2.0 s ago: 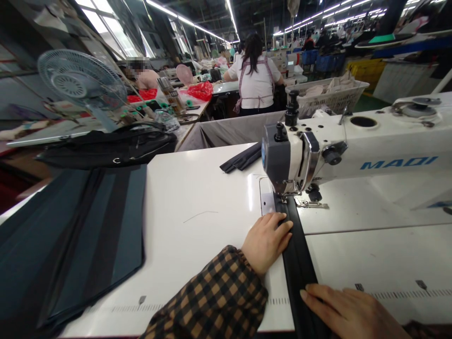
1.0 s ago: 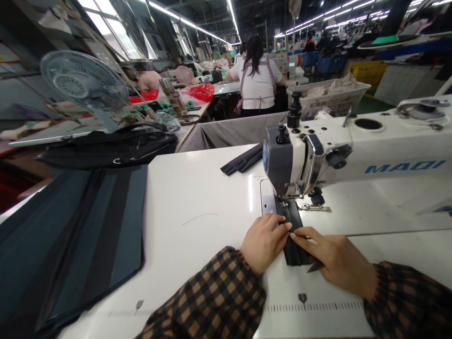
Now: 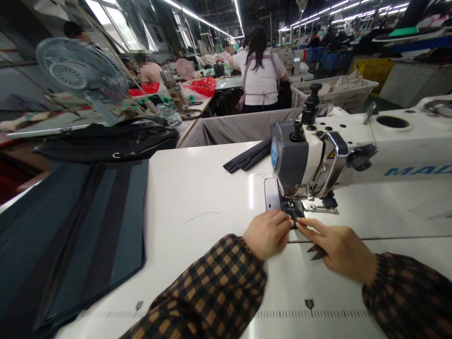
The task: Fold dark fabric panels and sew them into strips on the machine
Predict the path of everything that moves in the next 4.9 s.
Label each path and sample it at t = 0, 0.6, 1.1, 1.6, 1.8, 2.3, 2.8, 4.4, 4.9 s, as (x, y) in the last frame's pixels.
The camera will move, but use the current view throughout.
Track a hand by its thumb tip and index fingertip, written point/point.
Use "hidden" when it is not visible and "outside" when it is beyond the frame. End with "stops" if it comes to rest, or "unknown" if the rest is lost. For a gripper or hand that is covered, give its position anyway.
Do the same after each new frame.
dark folded fabric strip: (294, 212) (295, 213) (296, 212) (294, 210) (294, 209) (295, 209) (292, 204) (232, 279) (222, 327)
pink-handled thread snips: (317, 252) (317, 241) (314, 241) (313, 231) (313, 233) (314, 233) (312, 235) (272, 282) hidden
left hand: (290, 230)/(296, 227) (294, 228)/(296, 225) (293, 228)/(295, 225) (288, 219)/(293, 217) (290, 217)/(293, 216) (289, 223)/(293, 220) (283, 215)/(290, 211) unknown
right hand: (327, 246)/(297, 226) (321, 229)/(301, 222) (316, 229)/(299, 224) (315, 222)/(299, 217) (320, 225)/(298, 218) (319, 225)/(298, 218) (321, 224)/(298, 217) (250, 297)/(246, 264) unknown

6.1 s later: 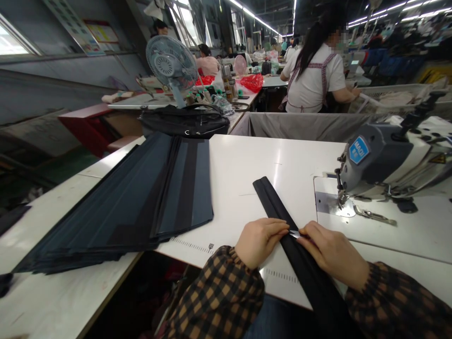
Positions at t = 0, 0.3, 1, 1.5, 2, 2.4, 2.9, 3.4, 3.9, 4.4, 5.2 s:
dark folded fabric strip: (302, 259) (302, 261) (301, 259) (300, 264) (304, 270) (305, 272) (304, 271) (307, 271) (305, 269) (307, 268) (321, 267)
pink-handled thread snips: (301, 234) (300, 237) (301, 237) (298, 235) (304, 245) (301, 245) (308, 247) (303, 242) (305, 243) (305, 242) (352, 257)
left hand: (286, 233)/(294, 229) (282, 224)/(291, 239) (275, 219)/(277, 241) (279, 220)/(286, 239) (289, 263)/(296, 256) (297, 270)/(299, 265) (297, 269)/(298, 266) (300, 266)/(297, 254) (296, 244)/(299, 242) (294, 243)/(297, 244) (303, 265)/(312, 273)
right hand: (304, 240)/(303, 240) (303, 242)/(302, 241) (306, 242)/(304, 241) (299, 241)/(300, 240) (309, 252)/(307, 248) (306, 252)/(304, 251) (305, 249)/(305, 244) (306, 248)/(303, 241) (312, 248)/(311, 246) (308, 246)/(308, 245) (333, 261)/(333, 238)

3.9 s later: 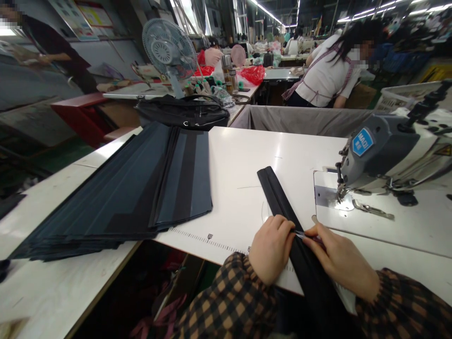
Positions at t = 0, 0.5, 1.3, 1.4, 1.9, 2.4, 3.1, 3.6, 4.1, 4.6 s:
dark folded fabric strip: (302, 259) (304, 259) (318, 257) (317, 255) (318, 255) (316, 253) (311, 260) (323, 273) (329, 282) (325, 283)
pink-handled thread snips: (302, 234) (303, 233) (348, 248) (345, 244) (326, 235) (347, 235) (363, 260) (371, 271) (349, 260) (379, 238)
left hand: (294, 235)/(297, 233) (292, 234)/(295, 236) (301, 255)/(309, 262) (305, 251)/(313, 257) (310, 221)/(313, 226) (307, 245)/(308, 237) (305, 255)/(306, 239) (310, 263)/(336, 242) (316, 262)/(322, 243) (307, 257)/(321, 243)
right hand: (310, 240)/(308, 238) (306, 238)/(306, 237) (329, 252)/(330, 230) (328, 248)/(327, 228) (325, 239)/(327, 236) (329, 237)/(323, 228) (328, 268)/(327, 260) (347, 289)/(327, 281) (362, 288)/(351, 268) (385, 256)/(374, 247)

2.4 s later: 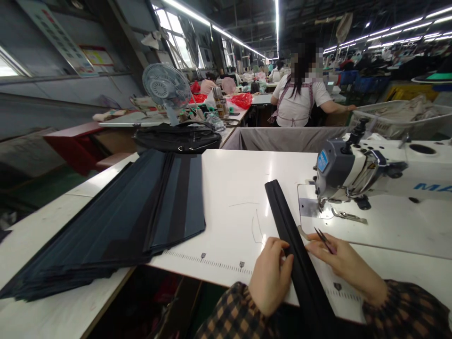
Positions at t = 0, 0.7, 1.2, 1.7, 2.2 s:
dark folded fabric strip: (300, 262) (290, 266) (293, 272) (299, 280) (296, 281)
pink-handled thread snips: (326, 242) (332, 260) (328, 265) (314, 260) (332, 238)
left hand: (291, 254)/(292, 247) (283, 260)/(284, 247) (281, 263)/(304, 246) (286, 263)/(294, 248) (281, 260)/(295, 248)
right hand: (310, 245)/(308, 238) (304, 271)/(306, 266) (310, 282)/(300, 280) (322, 280)/(317, 267) (334, 251)/(331, 246)

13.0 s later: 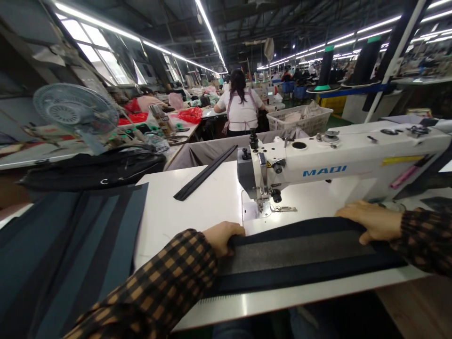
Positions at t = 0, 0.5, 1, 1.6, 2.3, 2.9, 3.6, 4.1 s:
dark fabric panel with gray center band: (297, 252) (305, 263) (261, 293) (273, 282) (274, 282) (280, 289) (271, 299) (272, 296)
left hand: (229, 254)/(243, 244) (226, 272)/(242, 256) (261, 268)/(266, 256) (276, 273)/(282, 263) (278, 271)/(280, 247) (278, 271)/(281, 246) (256, 252)/(256, 257) (253, 252)/(253, 253)
right hand: (363, 239)/(337, 223) (376, 257)/(353, 252) unknown

